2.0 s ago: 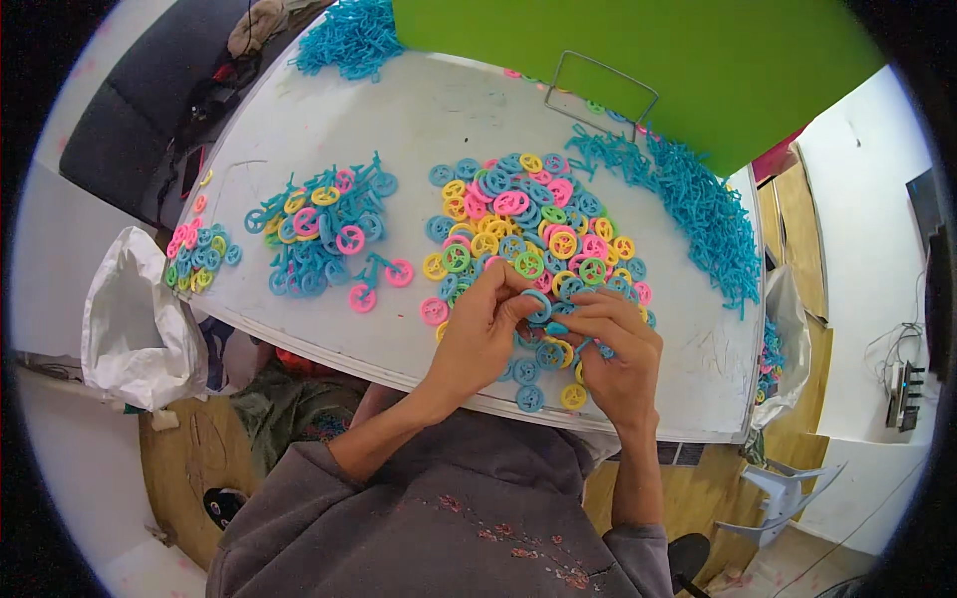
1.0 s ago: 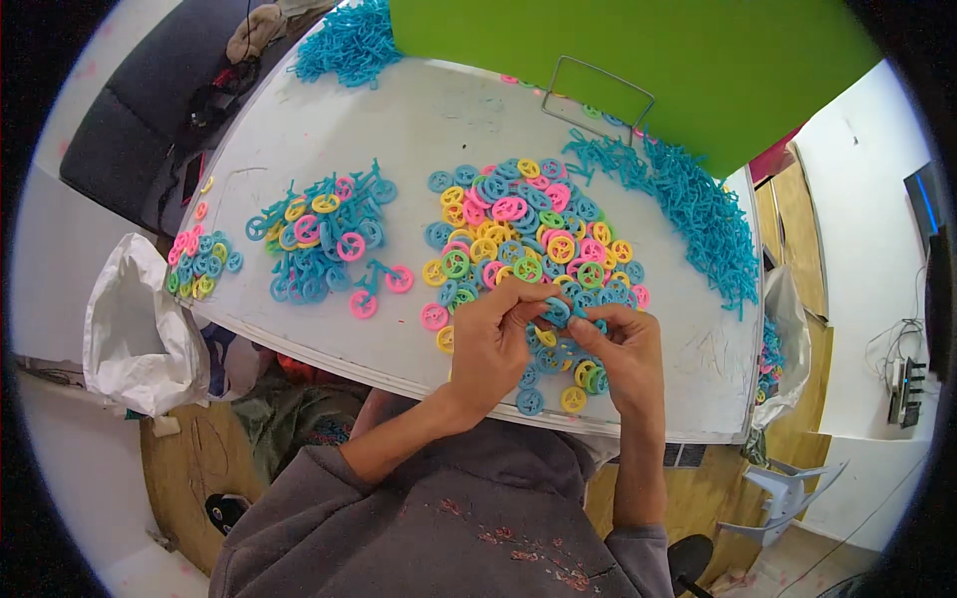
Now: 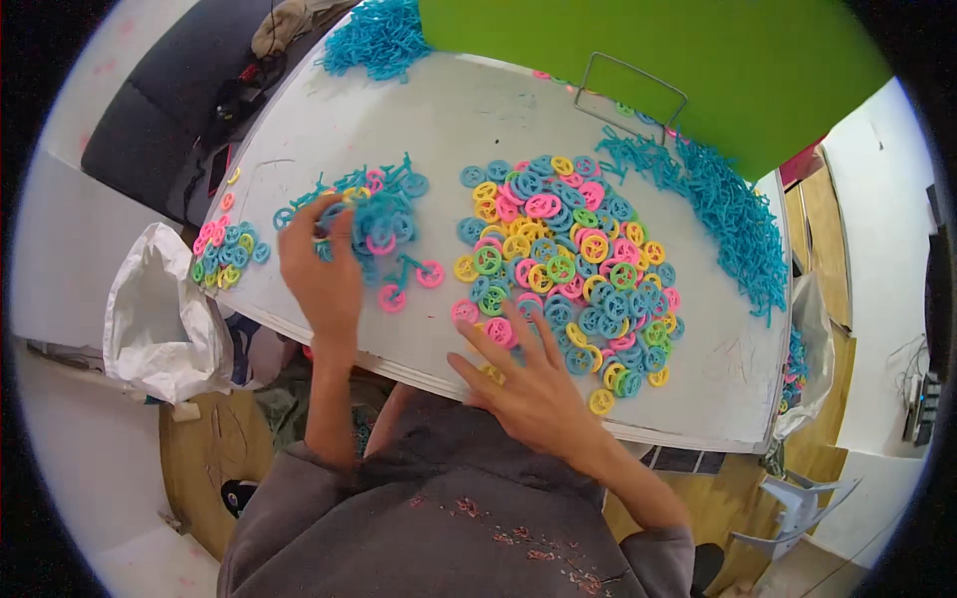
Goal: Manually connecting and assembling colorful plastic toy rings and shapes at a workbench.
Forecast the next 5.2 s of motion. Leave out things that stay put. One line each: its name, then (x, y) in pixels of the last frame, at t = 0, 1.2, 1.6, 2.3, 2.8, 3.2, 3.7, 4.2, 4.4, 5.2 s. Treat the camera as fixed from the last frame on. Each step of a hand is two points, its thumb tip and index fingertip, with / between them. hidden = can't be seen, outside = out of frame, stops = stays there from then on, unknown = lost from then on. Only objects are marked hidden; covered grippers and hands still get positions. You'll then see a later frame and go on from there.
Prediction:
teal toy bicycle frame: hidden hidden (713, 188) (689, 197) (670, 259) (628, 293) (591, 314) (591, 322) (581, 321) (610, 297)
green toy wheel: (487, 260) (487, 260) (487, 260) (487, 260) (487, 260) (487, 263) (540, 300) (541, 300) (541, 298) (566, 298)
left hand: (349, 214)/(340, 197) (306, 231)/(302, 214) (496, 255)/(488, 220) (662, 240)/(668, 184) (599, 263)/(629, 221) (486, 259)/(484, 235) (540, 290)/(539, 294) (541, 287)/(542, 293) (536, 290)/(534, 287) (550, 292)/(559, 290)
right hand: (485, 392)/(467, 353) (690, 175)/(693, 170) (722, 177)/(720, 179) (713, 187)/(704, 188) (658, 266)/(657, 247) (617, 296)/(624, 280) (593, 320)/(584, 299) (595, 329)/(583, 308) (583, 330)/(578, 311) (590, 301)/(584, 295)

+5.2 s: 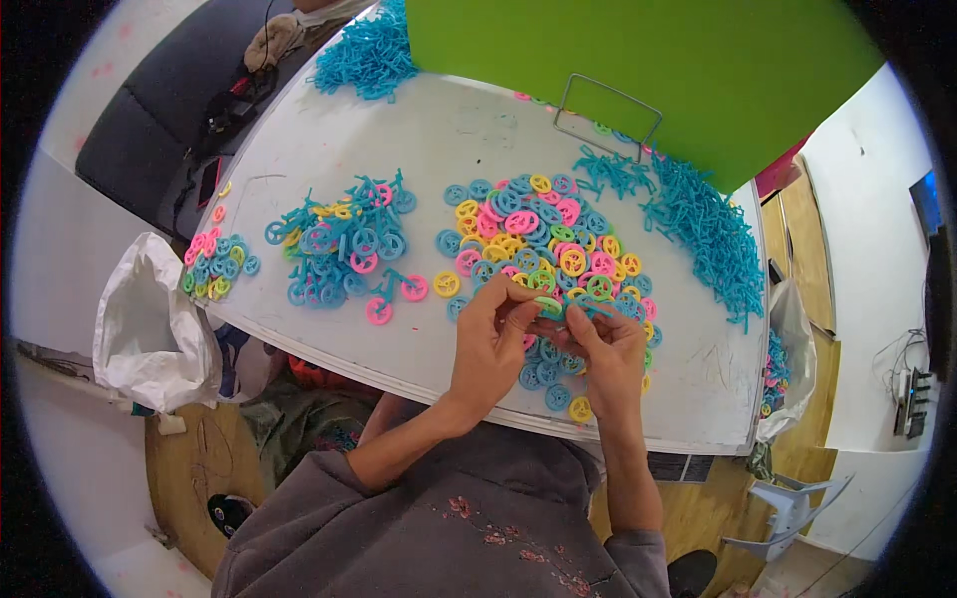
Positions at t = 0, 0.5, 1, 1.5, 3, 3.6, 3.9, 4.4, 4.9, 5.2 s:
teal toy bicycle frame: (589, 308) (580, 315) (639, 320) (571, 336) (567, 329) (567, 327) (563, 327) (558, 325) (554, 334) (559, 335)
green toy wheel: (547, 308) (539, 316) hidden hidden (550, 364) (549, 359) (544, 367) (537, 363) (542, 351) (536, 361)
green toy wheel: hidden hidden (490, 301) (539, 314) (546, 310) (545, 310) (541, 310) (534, 308) (528, 317) (529, 320)
left hand: (532, 303)/(540, 301) (537, 322)/(540, 305) (486, 308)/(479, 285) (536, 313)/(534, 308) (535, 305)/(550, 287) (535, 308)/(546, 290) (531, 305)/(541, 290) (524, 303)/(534, 291) (521, 304)/(534, 301) (524, 328)/(540, 309)
right hand: (570, 312)/(565, 306) (570, 320)/(580, 293) (630, 311)/(621, 298) (564, 340)/(570, 327) (572, 327)/(580, 316) (566, 327)/(575, 311) (556, 323)/(563, 317) (550, 321)/(560, 313) (555, 332)/(564, 320) (550, 339)/(559, 315)

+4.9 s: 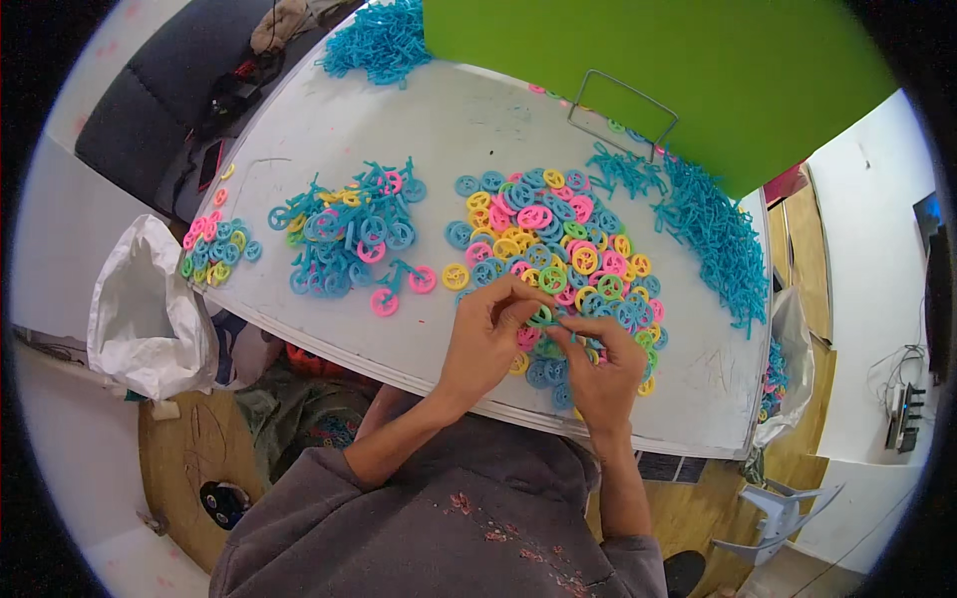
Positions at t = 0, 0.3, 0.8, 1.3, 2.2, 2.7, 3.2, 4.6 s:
teal toy bicycle frame: (564, 332) (569, 333) (308, 202) hidden hidden hidden hidden hidden
green toy wheel: (550, 348) (545, 358) (325, 225) hidden hidden hidden hidden hidden
green toy wheel: (538, 314) (540, 317) (290, 191) hidden hidden hidden hidden hidden
tangled bunch of teal bicycle frames: hidden hidden hidden (705, 225) (624, 295) (606, 292) (619, 292) (612, 307)
left hand: (532, 300)/(545, 298) (534, 325)/(551, 306) (300, 187)/(292, 173) (371, 228)/(346, 195) (586, 295)/(609, 270) (575, 297)/(587, 277) (574, 299)/(586, 287) (578, 306)/(593, 295)
right hand: (565, 329)/(574, 318) (560, 337)/(569, 313) (662, 224)/(673, 215) (714, 222)/(711, 215) (631, 304)/(623, 308) (620, 309)/(592, 313) (631, 313)/(612, 300) (632, 323)/(607, 327)

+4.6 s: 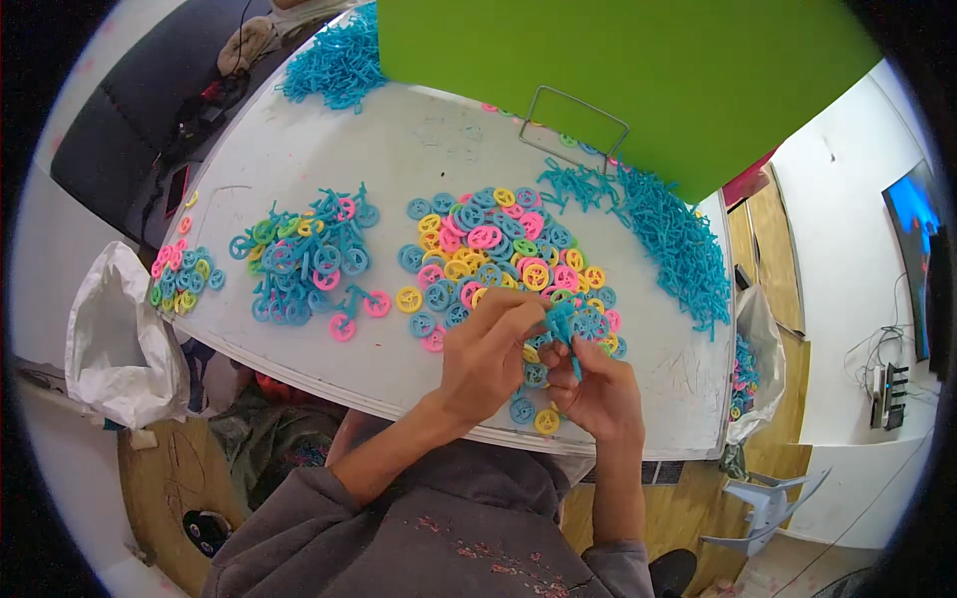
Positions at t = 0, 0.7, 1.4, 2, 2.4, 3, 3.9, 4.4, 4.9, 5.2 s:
tangled bunch of teal bicycle frames: (564, 321) (661, 278) hidden hidden hidden hidden hidden hidden hidden hidden
teal toy bicycle frame: hidden (543, 323) (551, 326) (532, 334) (528, 337) (533, 330) (538, 327) (535, 325) (523, 337) (514, 345)
yellow toy wheel: (408, 299) (408, 299) (418, 302) (486, 329) (488, 327) (501, 319) (510, 315) (514, 319) (506, 342) (490, 353)
left hand: (528, 323)/(540, 311) (518, 334)/(534, 317) (403, 303)/(401, 283) (482, 330)/(478, 315) (488, 326)/(484, 319) (500, 322)/(511, 307) (495, 308)/(506, 299) (501, 313)/(507, 310) (505, 349)/(499, 316) (493, 340)/(485, 322)
right hand: (585, 336)/(560, 342) (642, 294)/(659, 272) (535, 332)/(539, 314) (516, 342)/(520, 325) (513, 344)/(522, 331) (530, 334)/(538, 318) (530, 324)/(532, 315) (539, 333)/(544, 321) (543, 340)/(539, 345) (519, 368)/(515, 356)

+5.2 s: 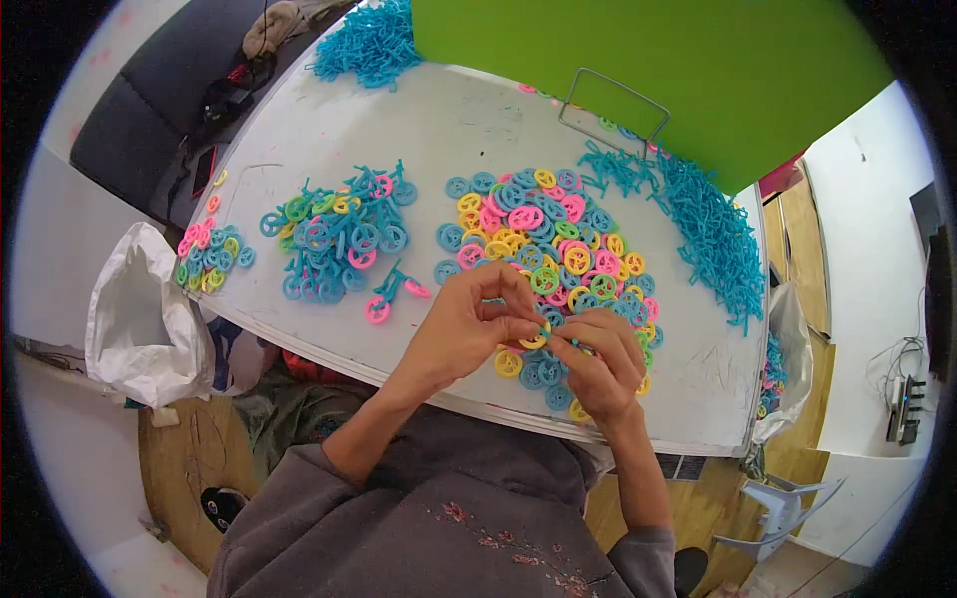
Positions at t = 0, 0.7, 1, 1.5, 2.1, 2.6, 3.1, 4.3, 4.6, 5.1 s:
teal toy bicycle frame: (555, 329) (556, 328) (587, 336) (586, 335) (556, 356) (566, 339) (569, 324) (567, 323) (567, 336) (556, 331)
yellow toy wheel: (531, 336) (528, 303) (569, 333) hidden hidden hidden (559, 361) (587, 351) (592, 361) (559, 368)
yellow toy wheel: (507, 363) (507, 363) (507, 363) (491, 358) (514, 332) (527, 324) (535, 319) (528, 312) (529, 323) (526, 321)
left hand: (533, 323)/(526, 305) (525, 303)/(527, 290) (508, 334)/(501, 313) (493, 365)/(494, 341) (513, 329)/(513, 323) (510, 320)/(520, 314) (513, 311)/(530, 297) (513, 305)/(525, 302) (525, 318)/(533, 306) (527, 330)/(538, 302)
right hand: (558, 353)/(556, 340) (562, 361)/(573, 321) (581, 338)/(584, 321) (575, 343)/(583, 332) (555, 357)/(556, 342) (557, 348)/(564, 337) (557, 325)/(552, 322) (552, 325)/(561, 320) (569, 333)/(576, 324) (576, 376)/(559, 320)

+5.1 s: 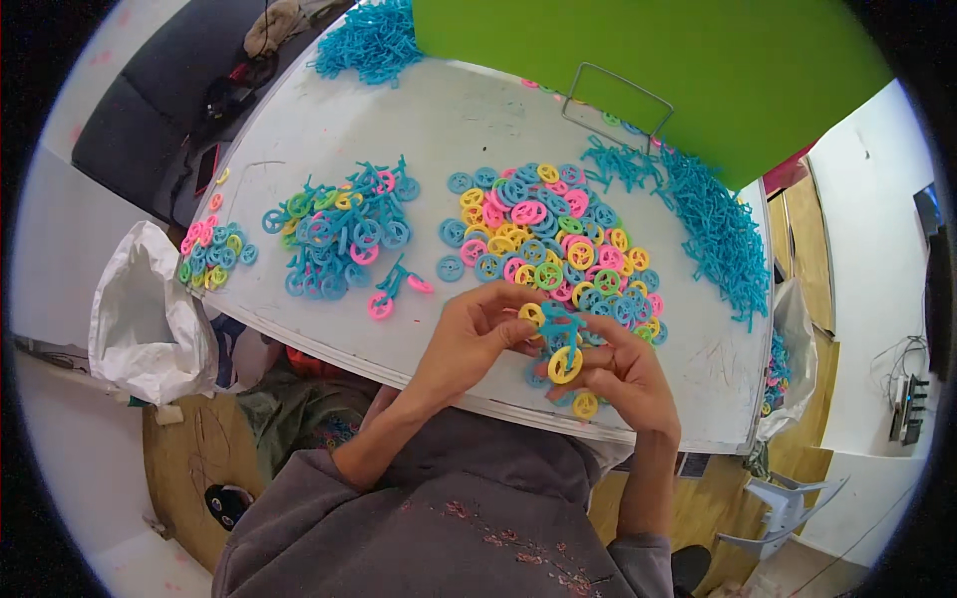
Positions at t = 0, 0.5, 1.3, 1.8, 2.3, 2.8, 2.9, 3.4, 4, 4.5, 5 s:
teal toy bicycle frame: (561, 327) (326, 200) hidden hidden hidden hidden hidden hidden hidden hidden hidden
yellow toy wheel: (564, 365) (343, 202) stops
teal toy bicycle frame: hidden hidden hidden (667, 175) (607, 278) (563, 299) (560, 301) (553, 314) (553, 311) (555, 311) (547, 314)
blue toy wheel: (450, 268) (450, 268) (450, 268) (450, 268) (458, 271) (516, 301) (515, 299) (515, 307) stops
left hand: (531, 326)/(543, 298) (307, 200)/(299, 179) (496, 329)/(507, 302) (484, 314)/(493, 296) (457, 288)/(462, 260) (508, 301)/(517, 281) (513, 305)/(520, 287) (511, 311)/(511, 302) (510, 298)/(525, 277) (508, 302)/(522, 278) (506, 298)/(519, 290)
right hand: (581, 372)/(564, 316) (598, 311)/(596, 302) (657, 202)/(668, 196) (663, 193)/(674, 192) (596, 286)/(594, 267) (548, 311)/(549, 292) (546, 311)/(546, 293) (540, 321)/(544, 309) (545, 320)/(555, 303) (545, 315)/(554, 330) (554, 322)/(548, 299)

